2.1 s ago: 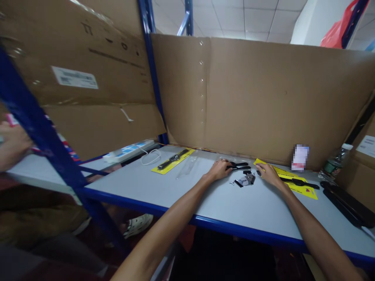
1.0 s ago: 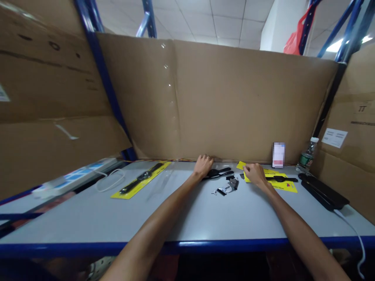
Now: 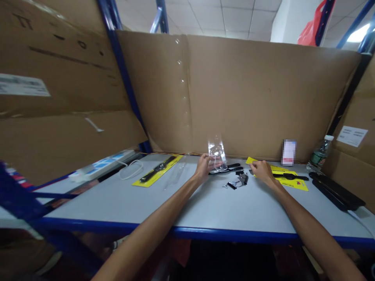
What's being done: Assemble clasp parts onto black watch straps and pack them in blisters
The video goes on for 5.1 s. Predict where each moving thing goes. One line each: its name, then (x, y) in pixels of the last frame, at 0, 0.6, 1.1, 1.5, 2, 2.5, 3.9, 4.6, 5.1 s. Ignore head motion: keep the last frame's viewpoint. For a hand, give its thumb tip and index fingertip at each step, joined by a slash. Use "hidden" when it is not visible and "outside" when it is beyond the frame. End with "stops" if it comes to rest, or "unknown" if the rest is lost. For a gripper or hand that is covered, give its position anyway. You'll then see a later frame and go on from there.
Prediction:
clear plastic blister tray: (217, 153) (220, 153) (226, 154) (225, 152) (207, 150) (200, 159) stops
black watch with strap: (227, 171) (227, 171) (227, 171) (227, 171) (227, 171) (227, 171) (227, 172) (219, 172) (217, 176)
small shiny clasp part: (243, 179) (244, 177) (248, 175) (249, 175) (250, 180) stops
left hand: (215, 157)/(210, 156) (220, 163)/(216, 159) (224, 163)/(222, 153) (225, 165)/(224, 152) (209, 156)/(205, 150) (213, 162)/(216, 158) (225, 175)/(223, 173) (226, 170)/(226, 167) (173, 162)/(164, 161)
right hand: (250, 164)/(252, 170) (246, 178)/(240, 175) (246, 182)/(245, 175) (247, 178)/(249, 177) (249, 178)/(249, 179) (256, 161)/(256, 164) (247, 175)/(247, 175) stops

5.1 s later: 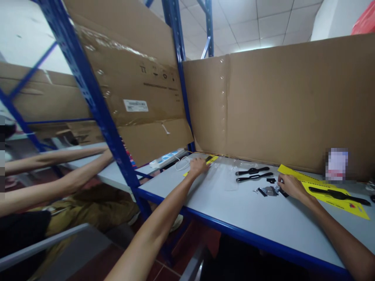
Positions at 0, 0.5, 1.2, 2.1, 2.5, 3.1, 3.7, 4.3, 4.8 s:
yellow and white backing card: (210, 161) (204, 164) (212, 148) (263, 190) (264, 189) (266, 191) (263, 190) (269, 186) (275, 181)
clear plastic blister tray: (207, 161) (203, 165) hidden (261, 193) (262, 191) (265, 194) (263, 192) (262, 194) (256, 199)
black watch with strap: (207, 159) (206, 161) hidden hidden hidden hidden hidden (254, 202) (254, 199)
left hand: (211, 161)/(204, 159) (210, 163)/(202, 160) (209, 142)/(215, 146) (267, 175)/(278, 183) (266, 173)/(278, 183) (266, 176)/(278, 185) (266, 174)/(280, 184) (268, 173)/(281, 186) (267, 173)/(284, 185)
right hand: (280, 182)/(279, 183) (280, 182)/(279, 183) (278, 178)/(279, 181) (283, 170)/(282, 171) (283, 170)/(281, 171) (283, 170)/(282, 169) (285, 170)/(286, 171) (287, 166)/(289, 169) (296, 162)/(296, 167)

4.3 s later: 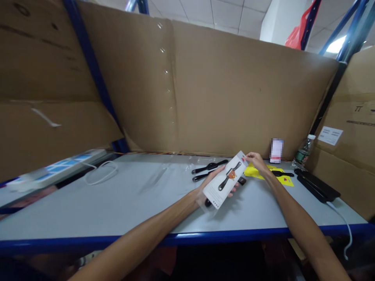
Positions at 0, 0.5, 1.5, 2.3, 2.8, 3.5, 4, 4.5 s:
yellow and white backing card: (226, 180) (233, 173) (243, 155) (272, 150) (264, 167) stops
clear plastic blister tray: (217, 190) (214, 197) (218, 191) (219, 182) (218, 182) (224, 176) (236, 143) (199, 157)
black watch with strap: (209, 202) (213, 198) (222, 184) (221, 177) (220, 176) (223, 173) (244, 167) (241, 167)
left hand: (225, 167)/(238, 176) (225, 166)/(240, 175) (224, 165)/(235, 175) (218, 164)/(229, 169) (218, 164)/(230, 169) (228, 162)/(229, 165) (238, 145)/(230, 144) unknown
right hand: (243, 157)/(244, 159) (249, 152)/(249, 156) (245, 151)/(246, 157) (269, 146)/(267, 152) (230, 163)/(229, 163) (232, 158)/(225, 167) (242, 157)/(241, 157) (243, 158)/(240, 158)

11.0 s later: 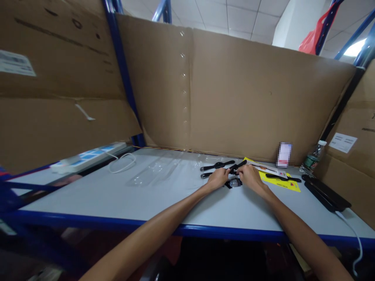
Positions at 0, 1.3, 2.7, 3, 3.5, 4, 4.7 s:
left hand: (229, 169)/(228, 177) (231, 172)/(228, 179) (233, 174)/(229, 180) (232, 177)/(228, 181) (232, 177)/(228, 181) (231, 170)/(229, 177) (236, 163)/(229, 171)
right hand: (242, 173)/(237, 174) (237, 175)/(236, 173) (239, 176)/(237, 174) (238, 176)/(237, 175) (236, 177)/(237, 175) (236, 177)/(238, 173) (239, 160)/(239, 163)

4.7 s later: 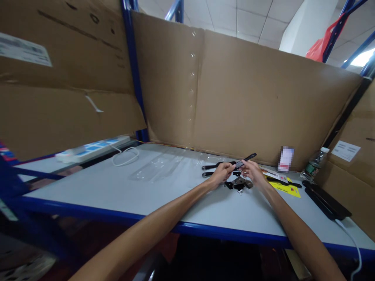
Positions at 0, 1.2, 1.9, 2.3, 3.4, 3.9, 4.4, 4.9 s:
black watch with strap: (239, 165) (231, 161) (231, 164) (235, 167) (233, 165) (235, 166) (236, 175) (238, 181)
small square gray watch part: (248, 184) (241, 180) (243, 170) (246, 164) (238, 169) (237, 168) (243, 164) (240, 173)
left hand: (238, 164)/(230, 172) (231, 156)/(230, 167) (232, 165)/(228, 167) (235, 167)/(232, 171) (235, 167)/(234, 171) (236, 170)/(232, 173) (238, 181)/(235, 178) (238, 185)/(236, 179)
right hand: (241, 161)/(240, 164) (236, 181)/(239, 178) (241, 173)/(242, 168) (244, 168)/(243, 163) (241, 168)/(244, 167) (236, 171)/(240, 172) (246, 163)/(244, 163) (243, 169)/(240, 169)

